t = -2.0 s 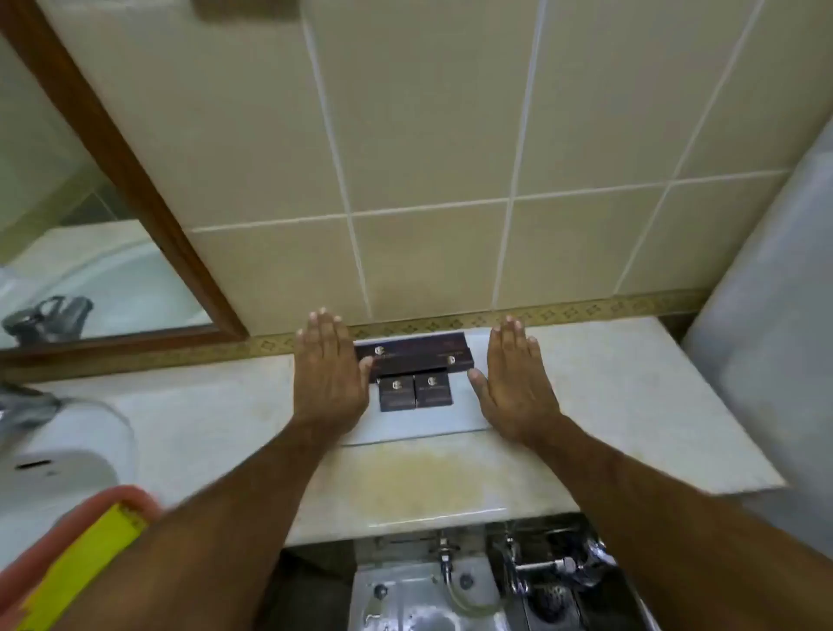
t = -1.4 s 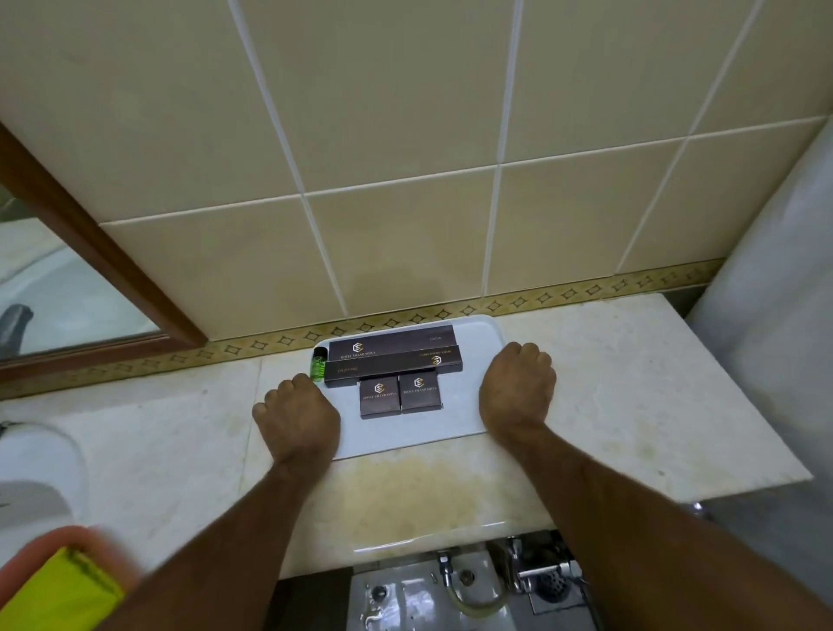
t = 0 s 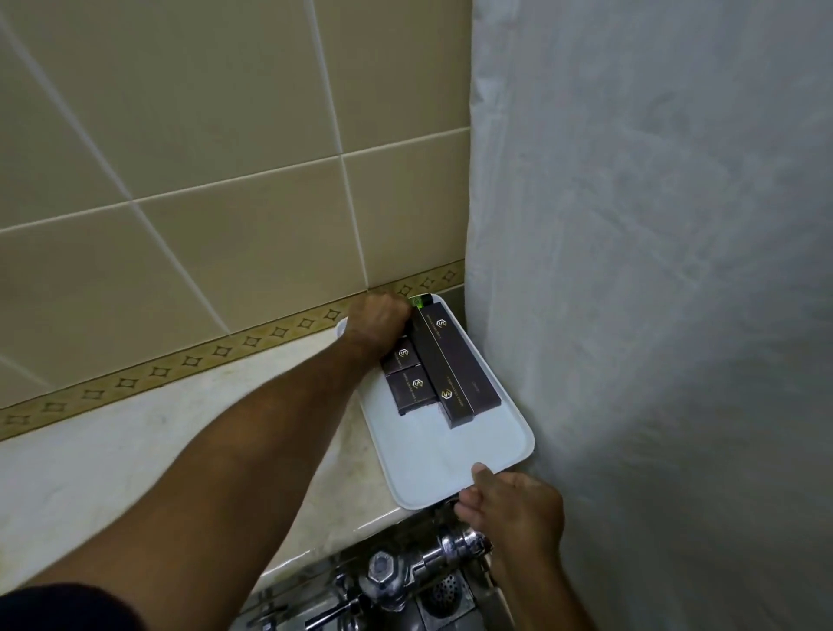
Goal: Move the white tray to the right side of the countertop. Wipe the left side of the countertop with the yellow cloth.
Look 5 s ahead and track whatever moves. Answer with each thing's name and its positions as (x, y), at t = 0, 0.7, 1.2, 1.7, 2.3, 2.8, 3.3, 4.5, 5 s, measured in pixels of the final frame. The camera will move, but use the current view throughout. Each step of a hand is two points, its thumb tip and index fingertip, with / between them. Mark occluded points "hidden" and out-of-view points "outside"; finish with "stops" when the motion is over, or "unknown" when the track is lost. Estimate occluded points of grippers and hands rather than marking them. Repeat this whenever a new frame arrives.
white tray with toiletries: (440, 402) (295, 417) stops
yellow cloth: outside outside outside outside outside (2, 571) (197, 443) (113, 584) outside
left hand: (401, 319)/(391, 315) outside outside unknown
right hand: (472, 472)/(476, 485) (131, 617)/outside outside outside outside outside (131, 454)/(160, 413) (93, 562)/(150, 497) outside

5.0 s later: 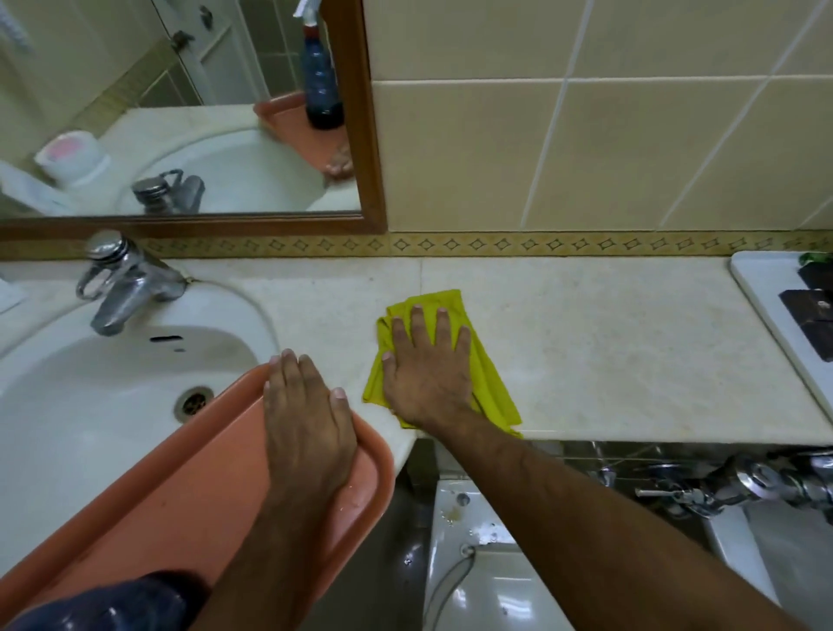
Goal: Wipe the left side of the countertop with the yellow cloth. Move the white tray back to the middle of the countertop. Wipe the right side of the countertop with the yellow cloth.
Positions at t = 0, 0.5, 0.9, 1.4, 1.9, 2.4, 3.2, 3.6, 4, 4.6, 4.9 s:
white tray with toiletries: (797, 319) (797, 319) (797, 319) (797, 319) outside (757, 326) (577, 304) stops
yellow cloth: (436, 364) (433, 407) (465, 423) (565, 368) (565, 368) (565, 368) (565, 368) (537, 405) outside outside outside
left hand: (330, 394)/(299, 367) (333, 391)/(300, 361) (340, 397)/(297, 388) (733, 271)/(675, 265) (746, 267)/(733, 269) (641, 290)/(635, 297) (477, 321)/(463, 322) (413, 363)/(410, 356) (723, 326)/(724, 324) (735, 290)/(686, 272) (690, 323)/(657, 283)
right hand: (388, 356)/(401, 321) (384, 435)/(370, 393) (510, 475)/(498, 436) outside outside outside (665, 280)/(669, 279) (522, 388)/(521, 364) (649, 425)/(618, 399) (801, 371)/(805, 349) (692, 323)/(691, 300)

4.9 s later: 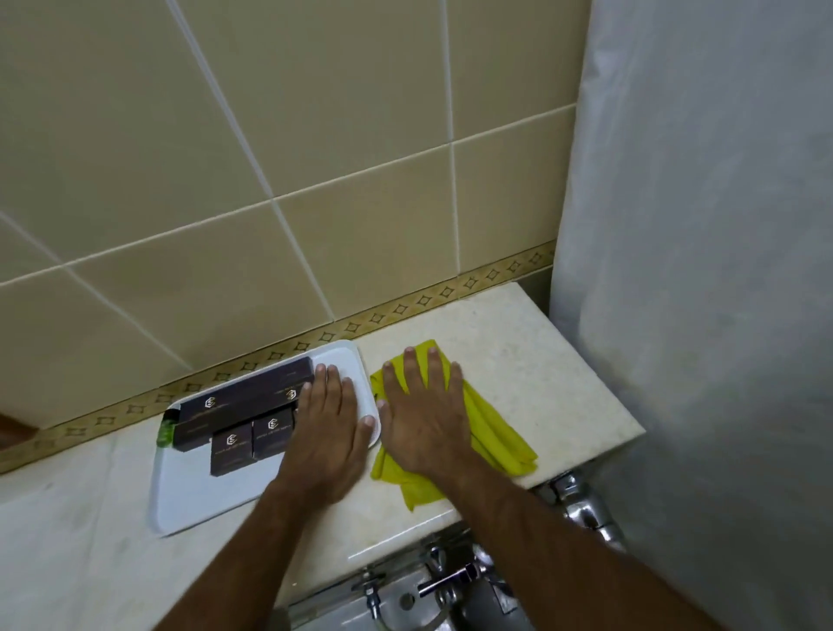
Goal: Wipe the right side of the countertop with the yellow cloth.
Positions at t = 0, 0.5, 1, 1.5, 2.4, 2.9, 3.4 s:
yellow cloth: (442, 423) (530, 355) (504, 466) outside outside outside outside
left hand: (367, 415)/(346, 374) (367, 415)/(345, 371) (344, 427)/(311, 378) outside outside outside outside
right hand: (382, 407)/(393, 373) (486, 335)/(485, 309) (467, 449)/(486, 406) (150, 625)/(189, 551) outside/(123, 595) outside outside

